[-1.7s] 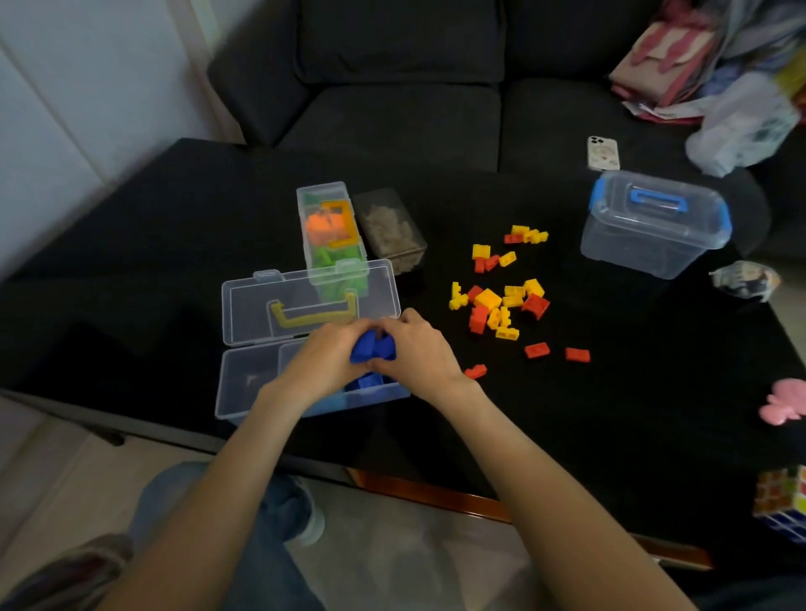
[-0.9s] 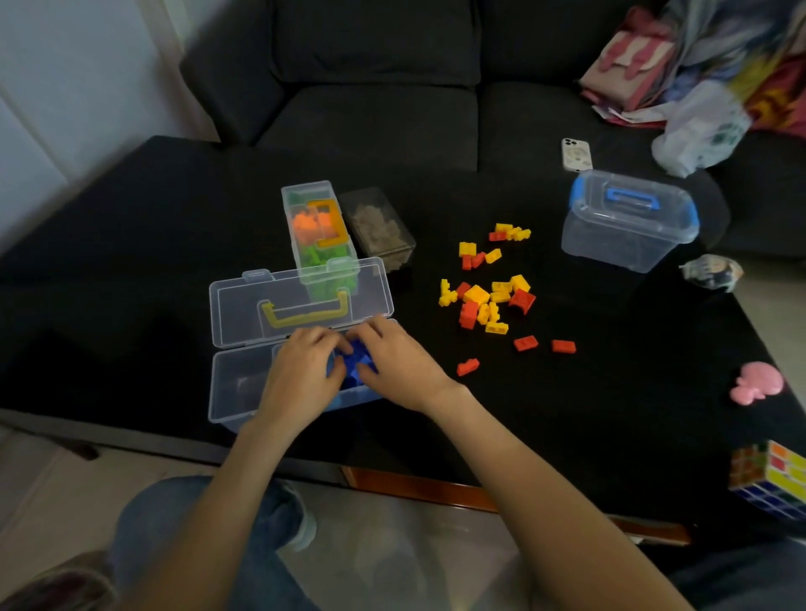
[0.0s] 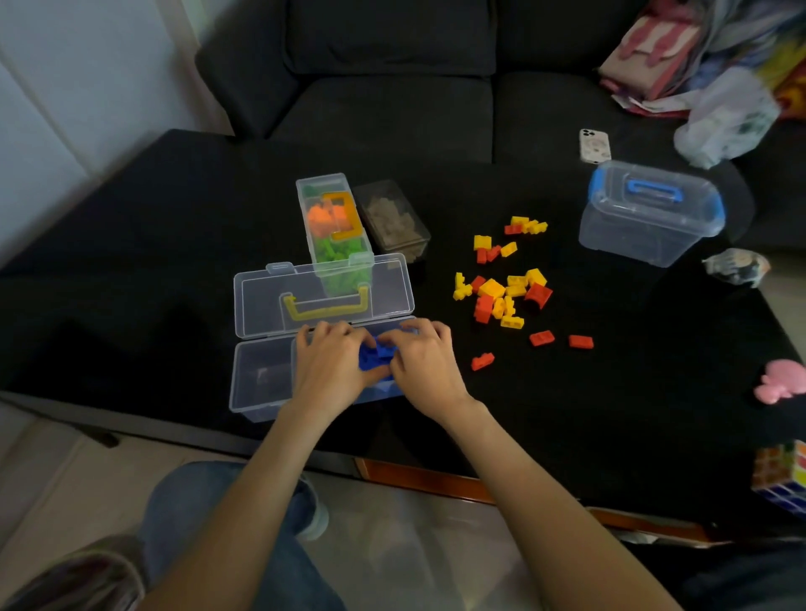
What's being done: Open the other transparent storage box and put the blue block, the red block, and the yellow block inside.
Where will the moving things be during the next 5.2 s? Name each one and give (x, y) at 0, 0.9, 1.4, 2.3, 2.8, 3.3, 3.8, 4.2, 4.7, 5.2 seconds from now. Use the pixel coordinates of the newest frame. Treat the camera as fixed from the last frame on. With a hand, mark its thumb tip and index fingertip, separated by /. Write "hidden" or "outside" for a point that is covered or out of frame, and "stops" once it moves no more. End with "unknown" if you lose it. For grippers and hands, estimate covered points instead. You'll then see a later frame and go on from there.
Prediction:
bunch of dark blue blocks: (375, 357) (394, 350) stops
bunch of red blocks: (519, 321) (519, 321) (512, 321) (506, 339) (311, 343) (300, 356) (300, 358) (301, 360) (311, 357) (305, 361)
left hand: (393, 363)/(372, 338) (490, 321)/(489, 269) (496, 339)/(495, 310) (497, 351)/(500, 334) (325, 383)/(307, 342) (318, 385)/(304, 351) (323, 369)/(307, 332) (305, 376)/(300, 331) (302, 367)/(305, 333) (284, 365)/(299, 340)
right hand: (392, 353)/(382, 337) (528, 342)/(549, 297) (523, 331)/(547, 276) (522, 350)/(527, 322) (300, 324)/(308, 307) (289, 339)/(292, 322) (311, 339)/(304, 327) (298, 338)/(302, 347) (302, 330)/(301, 337) (293, 353)/(304, 336)

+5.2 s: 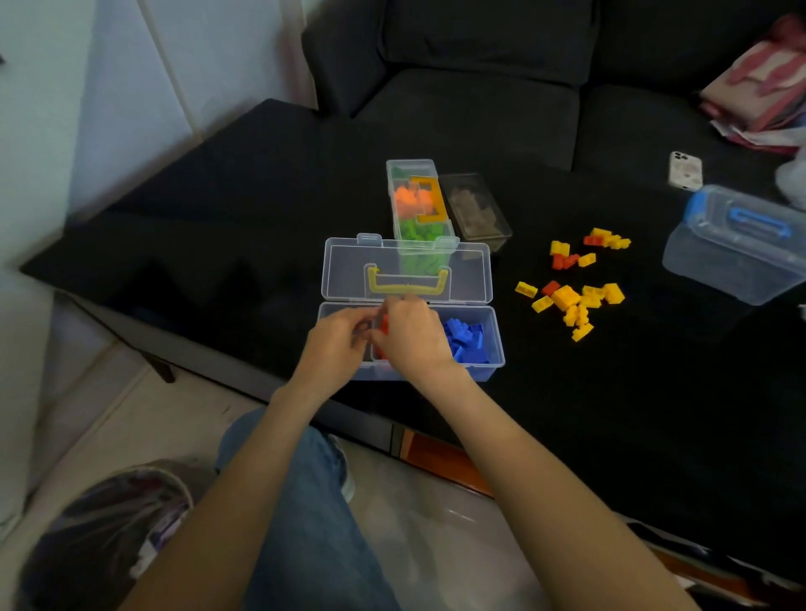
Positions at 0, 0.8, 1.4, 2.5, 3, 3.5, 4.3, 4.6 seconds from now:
small bunch of red blocks: (565, 261) (565, 261) (569, 255) (585, 282) (392, 324) (381, 328) stops
left hand: (364, 329)/(380, 309) (556, 278)/(563, 257) (562, 268)/(564, 247) (568, 293)/(576, 274) (400, 356)/(397, 317) (374, 349)/(378, 317) (375, 341)/(379, 320) (378, 340)/(381, 318)
right hand: (377, 319)/(386, 305) (616, 278)/(603, 260) (590, 245)/(590, 235) (605, 275)/(611, 270) (412, 303)/(417, 309) (389, 301)/(401, 310) (391, 330)/(388, 328) (393, 326)/(392, 317)

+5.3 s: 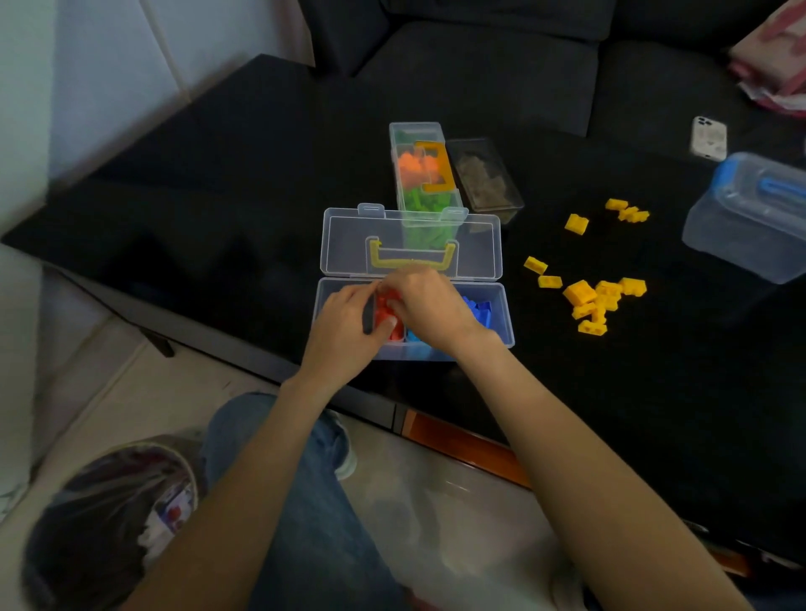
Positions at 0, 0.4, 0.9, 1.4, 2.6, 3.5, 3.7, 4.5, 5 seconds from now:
bunch of yellow blocks: (592, 299) (592, 299) (592, 299) (587, 282) (599, 345) (603, 329) (610, 330) (626, 323) (624, 322)
left hand: (390, 316)/(381, 282) (401, 304)/(393, 272) (630, 337)/(597, 253) (613, 283)/(599, 241) (614, 385)/(598, 301) (608, 351)/(600, 303) (616, 352)/(604, 302) (620, 345)/(624, 300) (627, 347)/(615, 305)
right hand: (392, 294)/(381, 296) (448, 288)/(433, 275) (648, 275)/(661, 249) (597, 203)/(583, 198) (611, 381)/(610, 294) (602, 332)/(604, 300) (610, 329)/(616, 301) (620, 316)/(628, 295) (617, 317)/(627, 302)

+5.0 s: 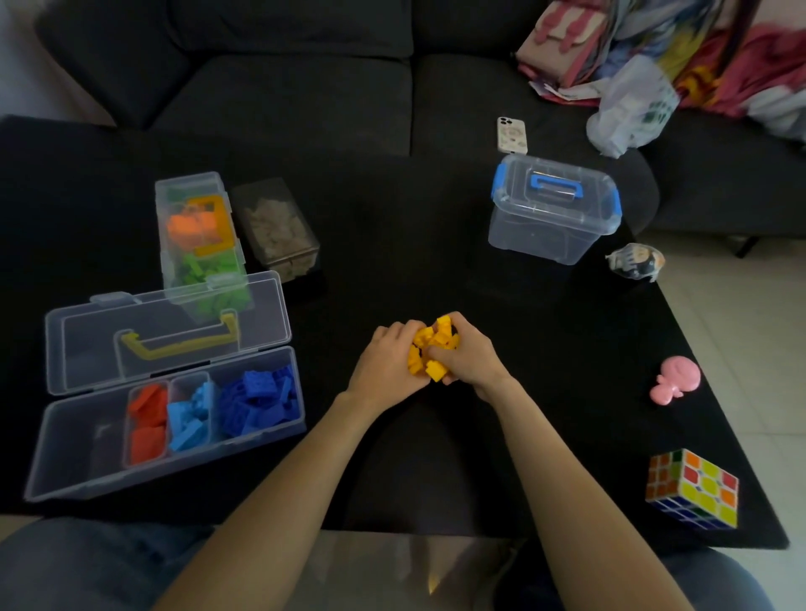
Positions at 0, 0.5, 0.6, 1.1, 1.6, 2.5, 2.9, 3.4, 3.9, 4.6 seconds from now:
clear storage box with yellow handle: (169, 408) (169, 408) (169, 408) (169, 408) (169, 408) (169, 408) (169, 408) (169, 408) (169, 408) (185, 419)
bunch of yellow blocks: (433, 348) (437, 333) (425, 326) outside outside outside outside outside stops
left hand: (442, 371)/(426, 329) (437, 358)/(432, 321) (427, 348)/(422, 309) (120, 426)/(88, 373) (119, 445)/(85, 405) (104, 452)/(72, 402) (109, 435)/(84, 394) (83, 434)/(87, 389) (44, 397)/(45, 360) (22, 425)/(48, 402)
right hand: (423, 345)/(430, 327) (429, 325)/(432, 313) (421, 313)/(424, 299) (87, 382)/(103, 362) (79, 403)/(98, 377) (58, 436)/(73, 392) (90, 405)/(88, 382) (140, 408)/(131, 393) (134, 406)/(129, 372) (232, 396)/(240, 377)

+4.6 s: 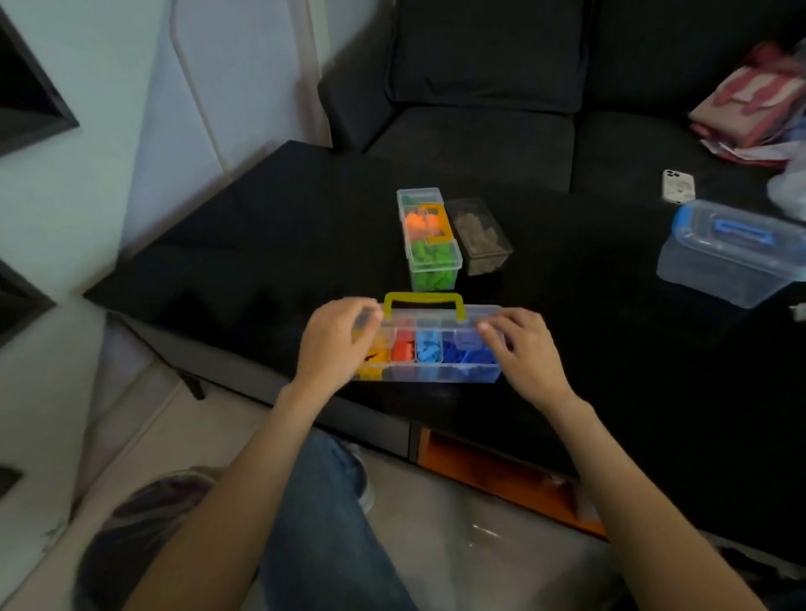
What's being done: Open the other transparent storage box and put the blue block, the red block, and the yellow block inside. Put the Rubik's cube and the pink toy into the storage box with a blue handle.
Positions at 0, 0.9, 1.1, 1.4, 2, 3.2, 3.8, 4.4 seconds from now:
clear storage box with yellow handle: (424, 344) (417, 331) (399, 321) (374, 302) (363, 303) stops
clear storage box with blue latches: (729, 267) (729, 267) (729, 267) (729, 267) (729, 267) (729, 267) (596, 366) (576, 322)
clear lid with blue handle: (742, 234) (742, 234) (742, 234) (742, 234) (742, 234) (742, 234) (619, 330) (745, 368)
left hand: (376, 308)/(377, 303) (362, 343)/(383, 317) (396, 326)/(399, 309) (415, 304)/(409, 300) (634, 257)/(633, 240) (555, 310)/(541, 291) (624, 377)/(594, 282) (591, 351)/(567, 296)
right hand: (482, 326)/(476, 320) (466, 372)/(468, 342) (453, 353)/(448, 327) (451, 331)/(440, 306) (735, 275)/(744, 234) (761, 362)/(769, 344) (691, 379)/(687, 353) (749, 392)/(769, 385)

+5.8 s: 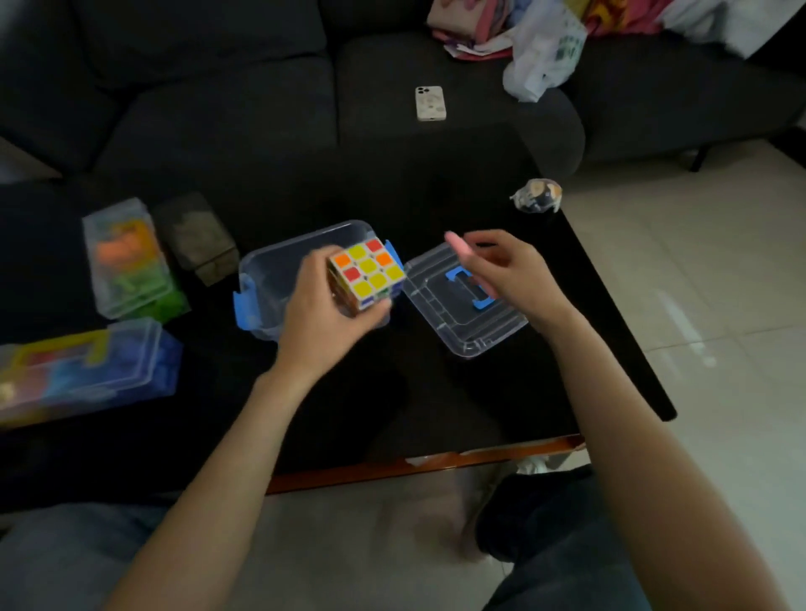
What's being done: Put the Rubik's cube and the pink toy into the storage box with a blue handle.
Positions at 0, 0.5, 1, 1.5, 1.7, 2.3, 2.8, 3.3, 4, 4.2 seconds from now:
clear storage box with blue latches: (315, 283) (315, 283) (315, 283) (315, 283) (315, 283) (315, 283) (315, 283) (315, 283) (355, 276) (356, 275)
clear lid with blue handle: (467, 296) (467, 296) (467, 296) (467, 296) (467, 296) (467, 296) (508, 289) (350, 214) (349, 245) (350, 243)
Rubik's cube: (365, 275) (286, 321) hidden hidden hidden (323, 286) stops
pink toy: (463, 251) (330, 259) (357, 279) stops
gray and white figurine: (538, 195) (538, 195) (538, 195) (532, 212) (501, 196) (374, 262) stops
left hand: (387, 303)/(351, 253) (299, 299)/(290, 268) (364, 288)/(364, 281) (391, 266)/(386, 260) (384, 269)/(384, 261) (379, 300)/(380, 280) (460, 302)/(428, 278) (298, 242)/(278, 227) (297, 267)/(258, 259) (295, 268)/(277, 262)
right hand: (460, 253)/(466, 234) (332, 267)/(324, 242) (503, 213)/(503, 189) (538, 223)/(542, 197) (489, 198)/(508, 180) (454, 247)/(462, 219) (517, 332)/(521, 321) (422, 258)/(415, 238) (406, 242)/(427, 214) (405, 241)/(421, 216)

